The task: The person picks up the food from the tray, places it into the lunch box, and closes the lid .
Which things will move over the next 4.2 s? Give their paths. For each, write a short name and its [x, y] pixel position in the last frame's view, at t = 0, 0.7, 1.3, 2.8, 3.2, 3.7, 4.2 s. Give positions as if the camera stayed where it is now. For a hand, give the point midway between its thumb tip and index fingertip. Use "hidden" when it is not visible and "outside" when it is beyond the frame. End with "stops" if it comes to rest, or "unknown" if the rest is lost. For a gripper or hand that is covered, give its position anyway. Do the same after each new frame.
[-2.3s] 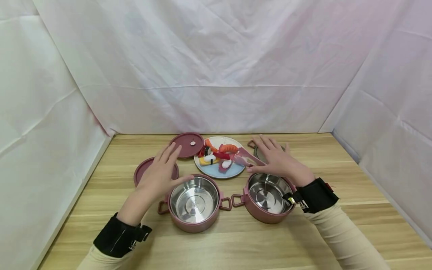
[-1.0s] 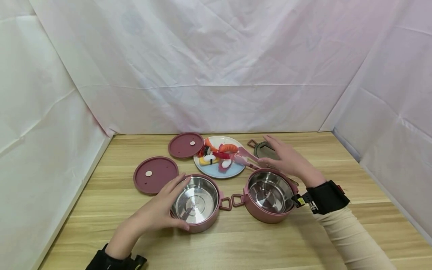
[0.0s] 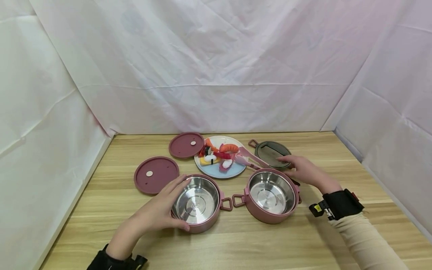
pink tongs: [261, 164] [261, 163] [266, 156] [260, 154] [258, 154] [260, 150] [249, 150]
small round pink food piece: [239, 158] [239, 158] [239, 158] [239, 158] [240, 157] [241, 152] [229, 153]
right hand: [281, 167] [278, 174] [282, 162] [275, 157] [276, 154] [280, 149] [271, 149]

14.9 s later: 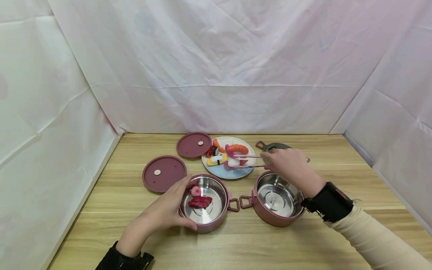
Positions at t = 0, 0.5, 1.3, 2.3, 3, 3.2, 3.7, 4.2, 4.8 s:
pink tongs: [253, 161] [252, 162] [252, 160] [242, 164] [225, 197] [224, 201] [220, 205] [219, 205] [228, 188]
pink shrimp sushi with white rice: [234, 163] [234, 163] [235, 160] [220, 164] [204, 201] [203, 206] [201, 211] stops
right hand: [264, 163] [261, 165] [263, 165] [256, 168] [241, 196] [239, 200] [234, 207] [232, 205] [240, 189]

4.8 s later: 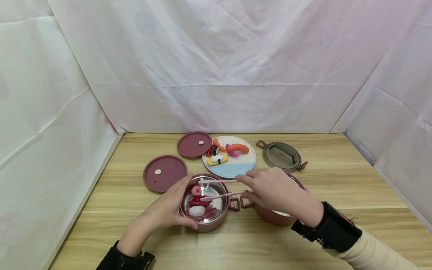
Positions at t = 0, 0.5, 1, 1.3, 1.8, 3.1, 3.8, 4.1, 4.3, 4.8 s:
pink tongs: [229, 187] [248, 156] [265, 146] [265, 146] [257, 147] [254, 145] [232, 174] [232, 182] [230, 183] [233, 179]
orange salmon sushi: [239, 148] [239, 148] [239, 148] [239, 148] [239, 148] [230, 142] [210, 188] [214, 201] [214, 204] [212, 207]
right hand: [241, 189] [259, 158] [269, 149] [269, 146] [263, 150] [263, 151] [245, 169] [240, 173] stops

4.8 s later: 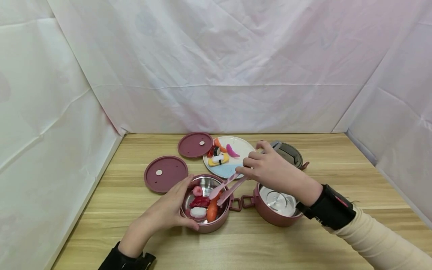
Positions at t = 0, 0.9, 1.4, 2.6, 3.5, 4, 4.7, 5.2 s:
pink tongs: [234, 180] [243, 171] [261, 164] [282, 168] [281, 168] [281, 167] [281, 168] [281, 163]
left hand: [196, 201] [196, 201] [196, 201] [196, 201] [238, 192] [271, 194] stops
right hand: [243, 174] [254, 168] [275, 165] [294, 175] stops

